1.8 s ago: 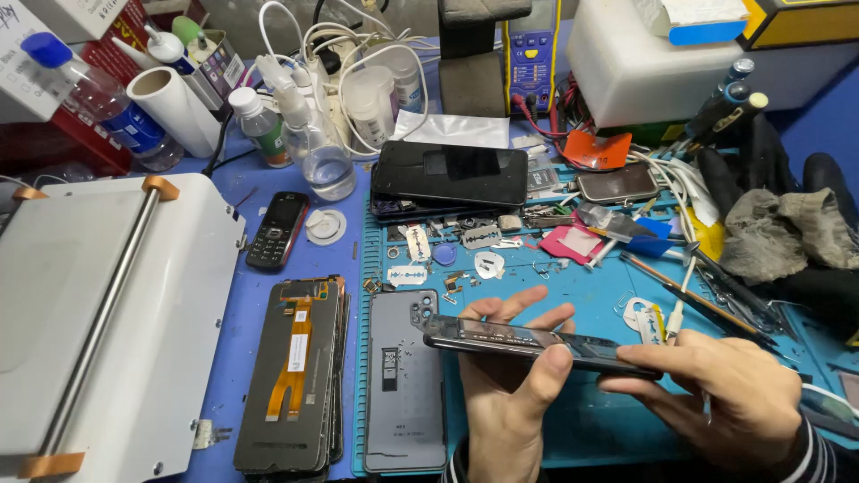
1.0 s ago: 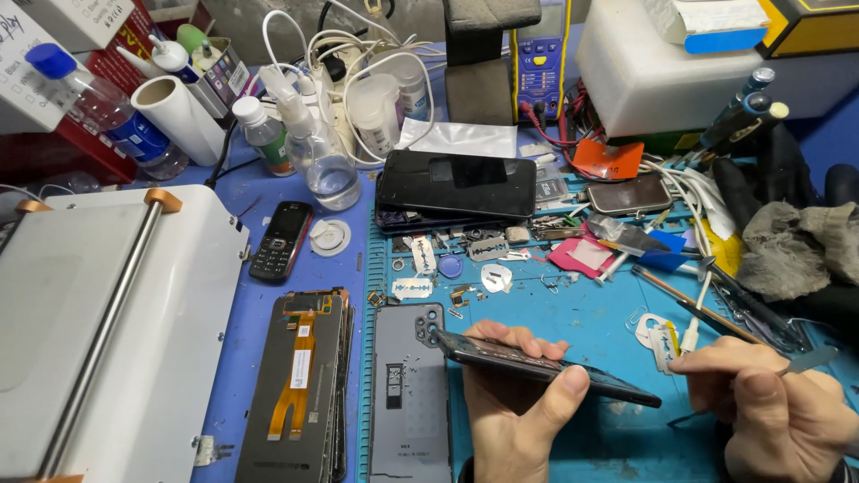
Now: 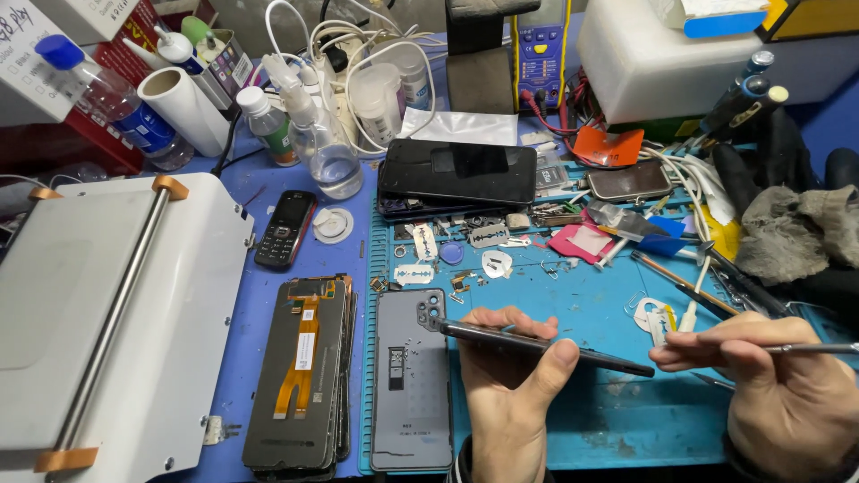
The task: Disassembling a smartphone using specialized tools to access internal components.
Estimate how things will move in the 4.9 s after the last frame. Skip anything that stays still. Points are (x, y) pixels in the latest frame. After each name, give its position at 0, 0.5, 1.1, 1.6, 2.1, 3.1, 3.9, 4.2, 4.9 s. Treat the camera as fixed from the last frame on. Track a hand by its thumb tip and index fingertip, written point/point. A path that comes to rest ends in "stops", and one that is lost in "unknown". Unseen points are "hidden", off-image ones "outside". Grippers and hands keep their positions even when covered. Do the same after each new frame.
black smartphone without back cover: (545, 349) (539, 350) (526, 338) (516, 342) (517, 341) (517, 344) (511, 341) (508, 340) (511, 334)
thin metal pry knife: (805, 349) (803, 364) (726, 372) (689, 373) (692, 382) (687, 371) (681, 408) (670, 404) hidden
left hand: (566, 345)/(506, 322) (556, 348)/(501, 329) (546, 337)/(492, 327) (537, 335)/(480, 329) (538, 335)/(479, 326) (545, 339)/(483, 331) (540, 333)/(478, 320) (538, 332)/(479, 323) (538, 324)/(474, 312)
right hand: (745, 338)/(718, 335) (728, 343)/(682, 330) (755, 369)/(747, 355) (699, 353)/(663, 361) (711, 381)/(700, 373) (684, 355)/(675, 363) (695, 444)/(641, 374) (689, 426)/(635, 373) (642, 421)/(644, 372)

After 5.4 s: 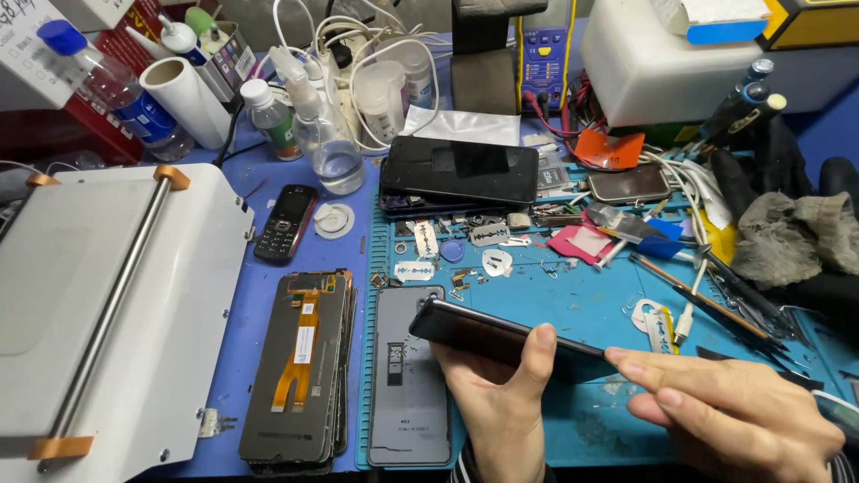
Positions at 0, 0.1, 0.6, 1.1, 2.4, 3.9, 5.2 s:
right hand: (639, 444)/(648, 383) (634, 429)/(648, 377) (639, 409)/(623, 377) (633, 437)/(639, 389) (623, 427)/(640, 419) (616, 421)/(632, 386) (571, 405)/(596, 410)

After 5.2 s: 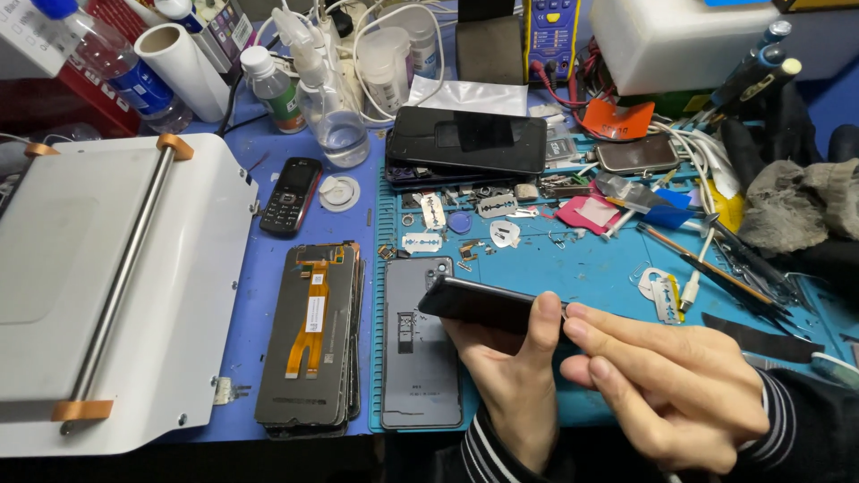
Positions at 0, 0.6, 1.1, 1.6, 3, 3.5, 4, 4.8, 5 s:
black smartphone without back cover: (494, 307) (519, 318) (523, 334) (512, 340) hidden (532, 331) (534, 322) (523, 309) (518, 305)
thin metal pry knife: hidden (835, 234) (773, 225) stops
glossy dark film with blue tab: (642, 199) (642, 199) (642, 199) (642, 199) (642, 199) (658, 176) (641, 167) (629, 186) (629, 186)
left hand: (548, 297)/(483, 272) (524, 309)/(469, 308) (526, 333)/(478, 316) (483, 342)/(472, 320) unknown
right hand: (572, 368)/(598, 372) (757, 285)/(793, 246) (794, 259)/(828, 237) (672, 175)/(634, 171) (698, 177)/(718, 176) (701, 181)/(732, 170) (691, 148)/(733, 171) (677, 331)/(668, 311) (677, 322)/(700, 301)

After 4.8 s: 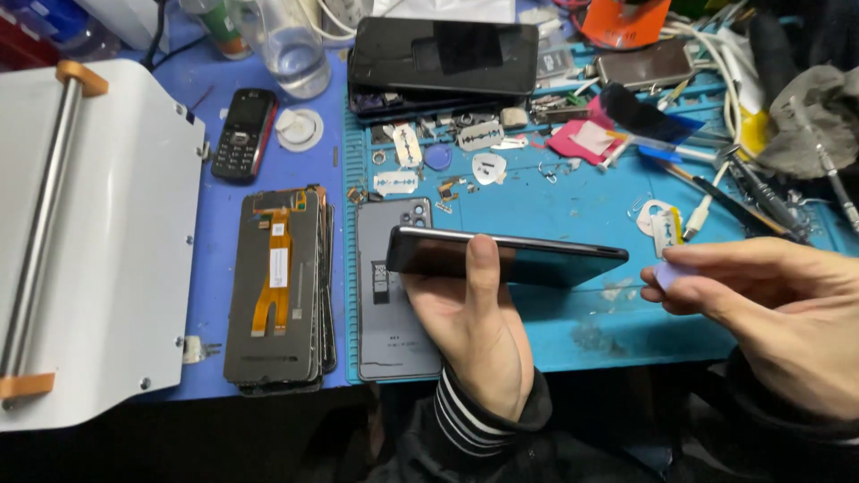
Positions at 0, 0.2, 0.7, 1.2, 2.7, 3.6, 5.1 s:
black smartphone without back cover: (507, 259) (502, 256) (502, 251) (502, 242) (534, 242) (545, 249) (567, 232)
lavender plastic opening pick: (671, 275) (678, 262) (665, 282) (637, 292) (609, 244) (637, 240) (738, 254)
left hand: (477, 244)/(439, 228) (468, 244)/(429, 224) (463, 246)/(428, 220) (442, 242)/(430, 219) (509, 207)/(478, 241) (605, 220)/(540, 257) (588, 193)/(538, 238)
right hand: (678, 277)/(668, 255) (678, 268)/(707, 245) (654, 306)/(669, 289) (668, 335)/(636, 282) (608, 242)/(625, 244) (627, 258)/(653, 229) (707, 246)/(775, 255)

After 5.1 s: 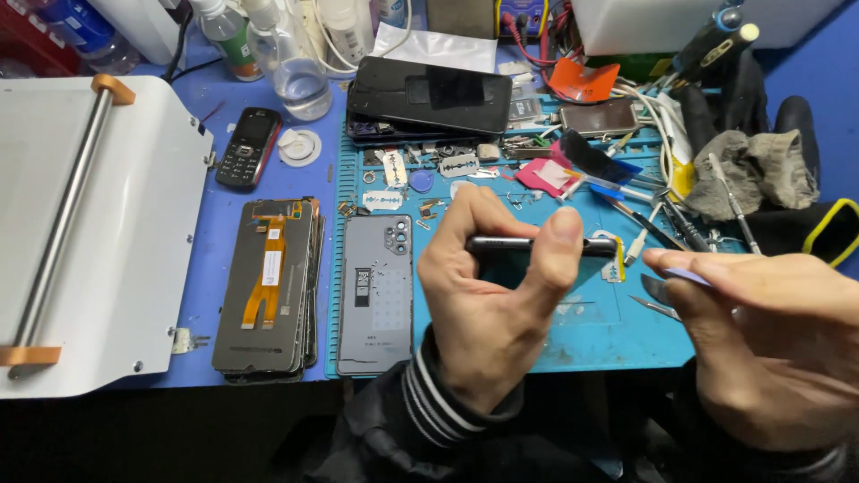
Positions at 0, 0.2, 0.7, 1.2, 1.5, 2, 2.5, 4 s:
black smartphone without back cover: (541, 250) (506, 251) (514, 253) (527, 257) (544, 242) (569, 244) (593, 233) (583, 248)
lavender plastic opening pick: (686, 276) (615, 266) (607, 268) (593, 259) (602, 254) (617, 246) (647, 235) (642, 247)
left hand: (558, 217)/(517, 254) (529, 223)/(494, 261) (535, 229)/(507, 256) (534, 230)/(509, 262) (554, 214)/(523, 249) (599, 224)/(574, 239) (572, 222)/(620, 219) (586, 236)/(607, 240)
right hand: (661, 269)/(714, 278) (597, 258)/(635, 263) (592, 262)/(628, 270) (597, 267)/(607, 260) (650, 286)/(597, 248) (628, 302)/(622, 248) (662, 248)/(659, 228) (642, 256)/(650, 234)

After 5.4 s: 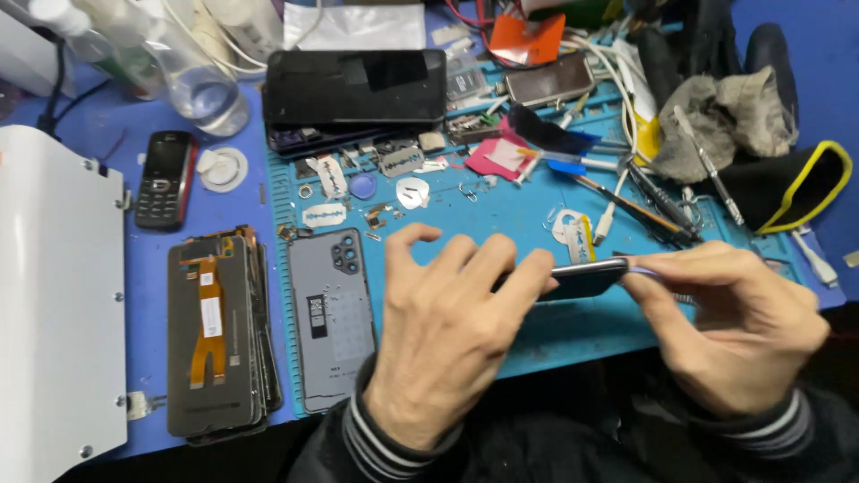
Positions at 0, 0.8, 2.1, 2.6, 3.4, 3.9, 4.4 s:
black smartphone without back cover: (544, 283) (488, 291) (476, 303) (501, 310) (505, 306) (481, 315) (480, 330)
lavender plastic opening pick: (643, 272) (616, 288) hidden (607, 283) (578, 295) (556, 305) (550, 314)
left hand: (556, 268)/(536, 263) (553, 275)/(546, 280) (499, 303)/(455, 282) (498, 315)/(452, 256) (508, 284)/(491, 290) (481, 295)/(494, 296) (427, 317)/(489, 292)
right hand: (630, 269)/(654, 263) (605, 283)/(623, 283) (588, 318)/(563, 285) (619, 307)/(614, 276) (624, 340)/(601, 295) (591, 351)/(559, 293) (557, 349)/(557, 306)

